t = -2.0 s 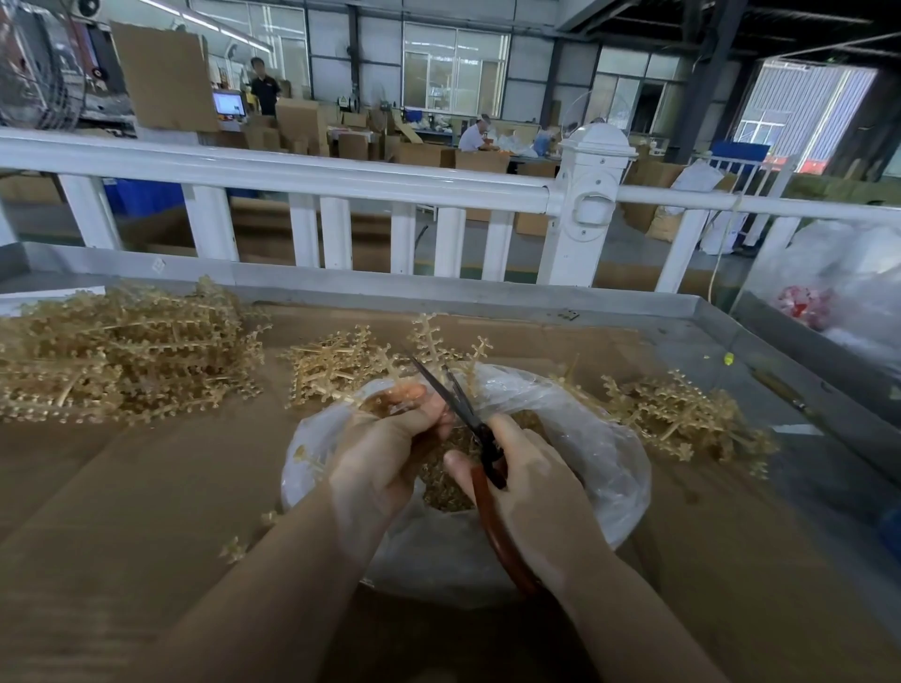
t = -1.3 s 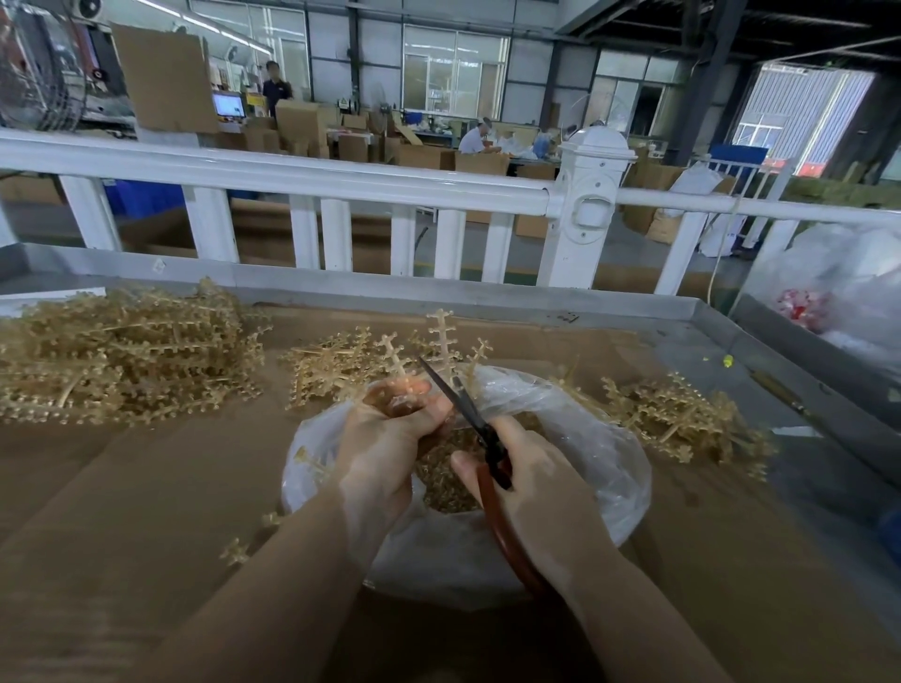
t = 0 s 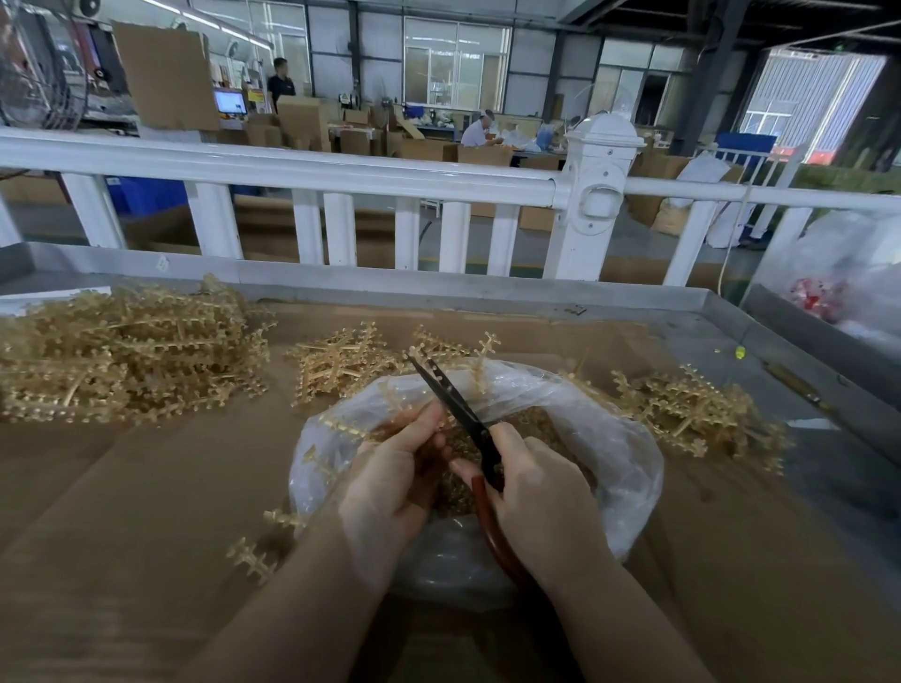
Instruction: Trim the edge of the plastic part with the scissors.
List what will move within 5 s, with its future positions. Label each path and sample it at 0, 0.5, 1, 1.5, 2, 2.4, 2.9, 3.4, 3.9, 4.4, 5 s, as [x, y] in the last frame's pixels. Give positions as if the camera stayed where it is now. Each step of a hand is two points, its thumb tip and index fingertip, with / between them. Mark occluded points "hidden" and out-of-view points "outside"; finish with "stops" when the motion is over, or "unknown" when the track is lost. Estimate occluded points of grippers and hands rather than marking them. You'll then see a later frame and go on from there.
left hand: [448, 410]/[446, 410] [450, 423]/[447, 416] [436, 404]/[438, 401] [447, 421]/[446, 412] [445, 425]/[448, 418] [449, 428]/[448, 423] [451, 437]/[452, 422] [458, 431]/[455, 425] [457, 434]/[451, 427] [463, 438]/[460, 430] [460, 435]/[453, 423]
right hand: [452, 458]/[477, 444] [455, 462]/[479, 449] [451, 472]/[474, 457] [451, 473]/[472, 455] [451, 475]/[474, 454] [450, 482]/[476, 467] [450, 473]/[475, 458] [461, 471]/[477, 457] [472, 461]/[479, 458] [465, 469]/[483, 461] [475, 456]/[487, 458]

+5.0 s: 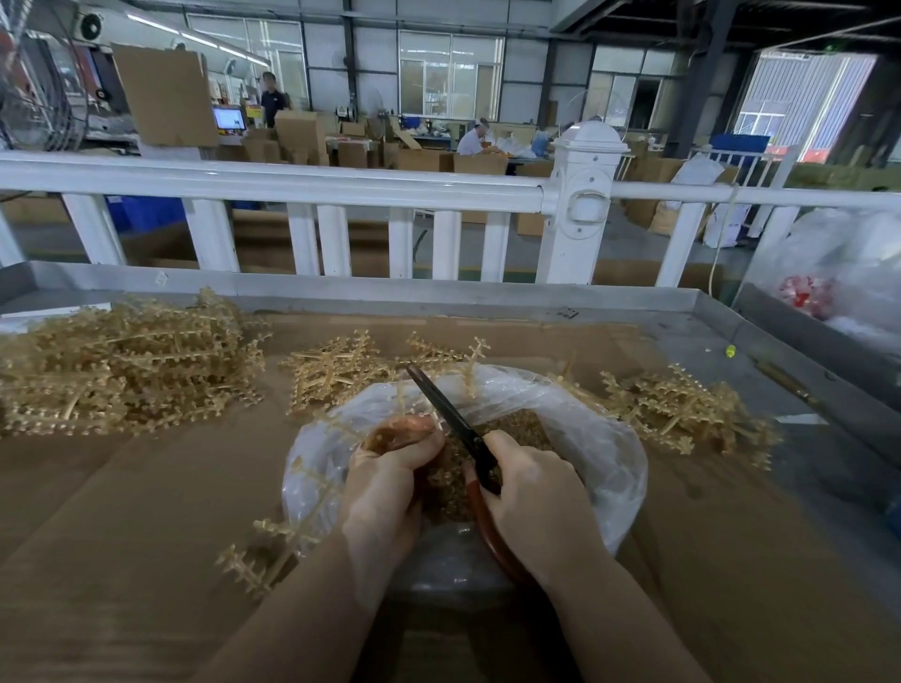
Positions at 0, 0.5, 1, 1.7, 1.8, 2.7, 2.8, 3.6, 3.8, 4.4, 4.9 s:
gold plastic sprig: [380, 435] [386, 427] [382, 425] [379, 419] [381, 418] [384, 429] [384, 428] [384, 430] [383, 430] [402, 431] [410, 428]
left hand: [449, 439]/[443, 427] [424, 421]/[436, 419] [424, 422]/[436, 412] [420, 418]/[420, 407] [419, 417]/[419, 407] [422, 429]/[425, 420] [423, 431]/[428, 419] [426, 437]/[429, 427] [428, 436]/[430, 427] [428, 451]/[434, 419] [429, 427]/[429, 419]
right hand: [464, 459]/[475, 460] [458, 460]/[476, 453] [450, 469]/[471, 446] [452, 475]/[475, 451] [451, 476]/[473, 452] [451, 487]/[468, 459] [451, 486]/[468, 459] [444, 482]/[468, 463] stops

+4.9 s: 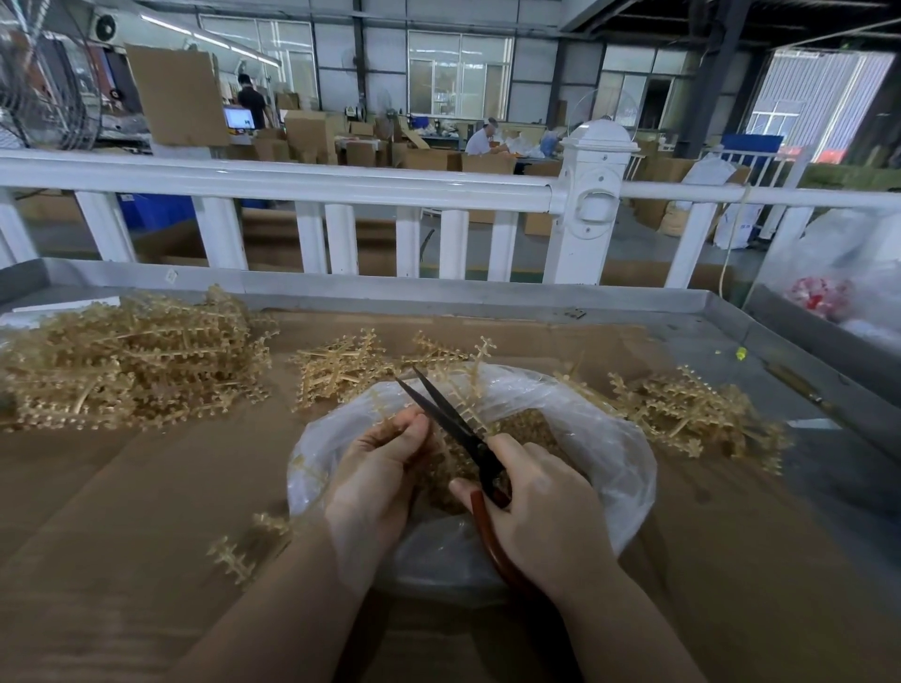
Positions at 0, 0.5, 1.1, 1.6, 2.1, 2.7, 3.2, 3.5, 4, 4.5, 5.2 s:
left hand: [435, 426]/[435, 418] [425, 425]/[431, 416] [439, 430]/[443, 430] [442, 433]/[441, 431] [441, 431]/[440, 428] [409, 424]/[436, 421] [431, 431]/[432, 412] [427, 438]/[426, 412] [410, 423]/[398, 387] [416, 434]/[396, 388] [420, 443]/[396, 400]
right hand: [450, 479]/[476, 456] [449, 486]/[465, 446] [444, 473]/[469, 448] [440, 471]/[471, 456] [443, 473]/[473, 463] [443, 478]/[475, 463] [458, 471]/[483, 450] [454, 476]/[480, 455] [448, 491]/[473, 460] [448, 497]/[468, 454] [445, 499]/[464, 462]

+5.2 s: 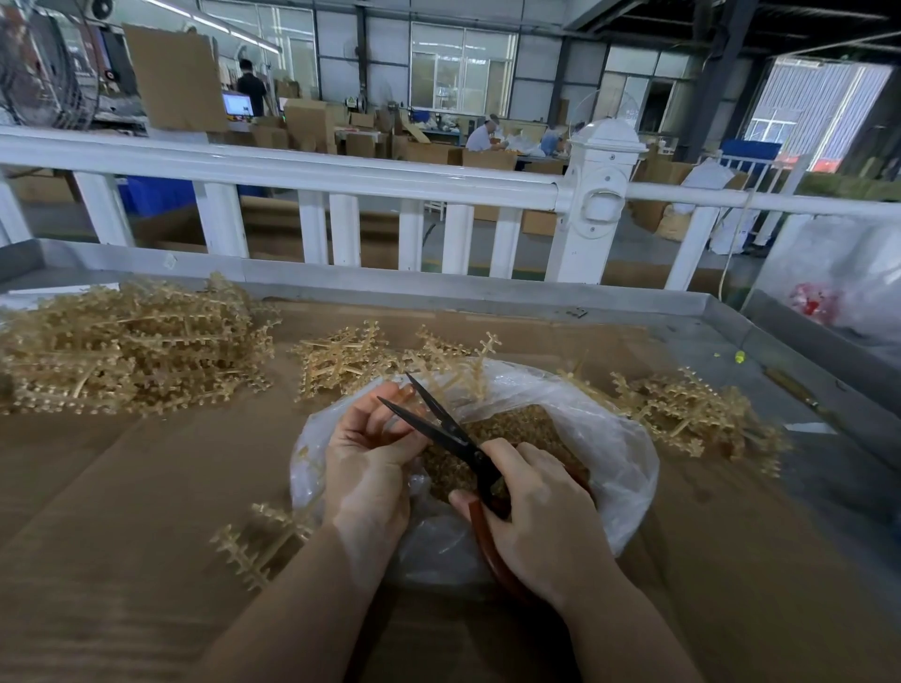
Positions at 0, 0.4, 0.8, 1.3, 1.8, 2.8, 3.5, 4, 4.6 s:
left hand: [425, 436]/[403, 392] [428, 432]/[398, 385] [431, 433]/[396, 377] [431, 440]/[395, 379] [424, 437]/[394, 380] [427, 444]/[408, 386] [448, 456]/[431, 392] [449, 457]/[434, 392] [443, 434]/[433, 394]
right hand: [451, 491]/[470, 455] [451, 492]/[474, 465] [453, 481]/[479, 461] [453, 483]/[475, 454] [454, 484]/[476, 454] [451, 488]/[470, 453] [455, 484]/[472, 444] [453, 481]/[477, 448] [454, 469]/[480, 444]

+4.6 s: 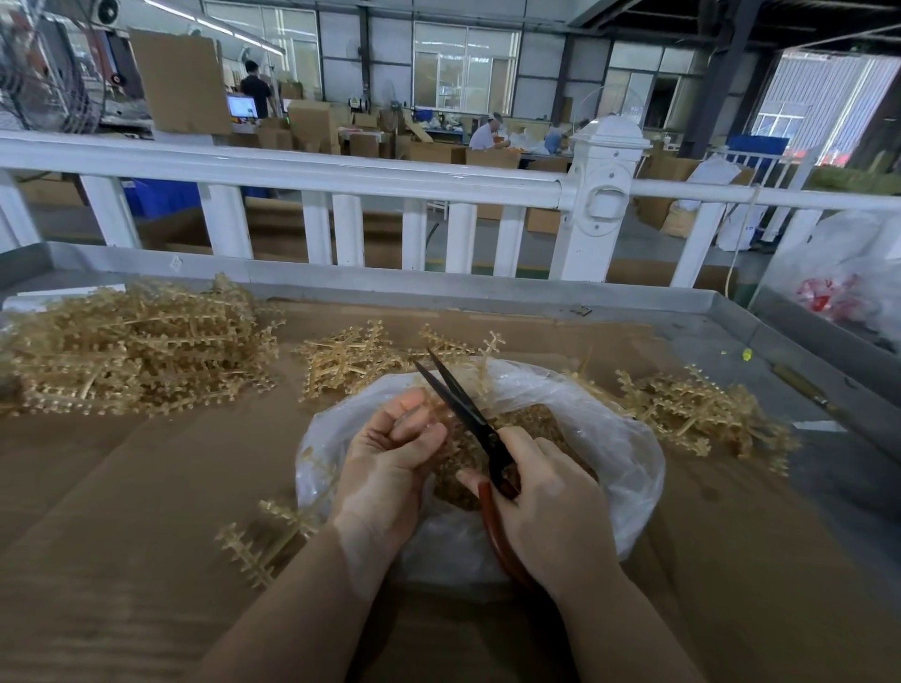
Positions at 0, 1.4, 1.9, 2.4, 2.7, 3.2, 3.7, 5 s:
red-handled scissors: [497, 455] [494, 461] [491, 462] [493, 458] [492, 459] [493, 462] [493, 463] [515, 416]
gold plastic sprig: [439, 417] [442, 422] [441, 424] [447, 427] [448, 427] [447, 427] [449, 427] [454, 402]
left hand: [447, 433]/[436, 393] [438, 422]/[432, 399] [436, 427]/[443, 415] [451, 438]/[457, 423] [451, 437]/[454, 426] [449, 433]/[448, 424] [450, 430]/[446, 422] [457, 416]/[455, 407]
right hand: [457, 468]/[484, 443] [461, 481]/[485, 451] [459, 483]/[484, 449] [456, 469]/[483, 446] [455, 471]/[479, 443] [450, 470]/[475, 449] [452, 471]/[481, 460] [471, 427]/[488, 411]

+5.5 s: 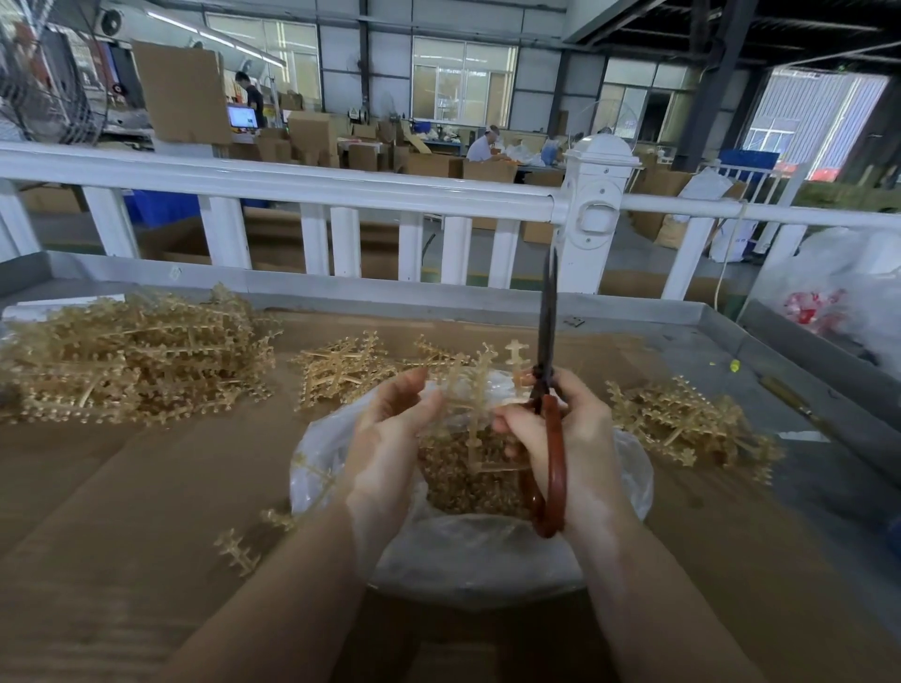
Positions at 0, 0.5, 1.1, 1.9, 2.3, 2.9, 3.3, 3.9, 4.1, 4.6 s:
red-handled scissors: [543, 390] [547, 409] [521, 414] [493, 461] [492, 467] [502, 454] [524, 436] [509, 446] stops
gold plastic sprig: [465, 406] [468, 419] [445, 421] [398, 410] [388, 409] [388, 409] [439, 422] [447, 427] [443, 424] [439, 429]
left hand: [441, 395]/[435, 375] [467, 424]/[467, 424] [464, 424]/[448, 422] [428, 417]/[421, 407] [412, 409]/[416, 407] [422, 416]/[428, 414] [462, 454]/[457, 440] [483, 469]/[477, 447] [478, 456]/[470, 443] [484, 467]/[474, 444]
right hand: [497, 403]/[505, 378] [500, 425]/[511, 397] [478, 420]/[486, 404] [460, 472]/[478, 448] [455, 479]/[473, 454] [466, 467]/[487, 443] [508, 460]/[500, 425] [487, 466]/[484, 432] stops

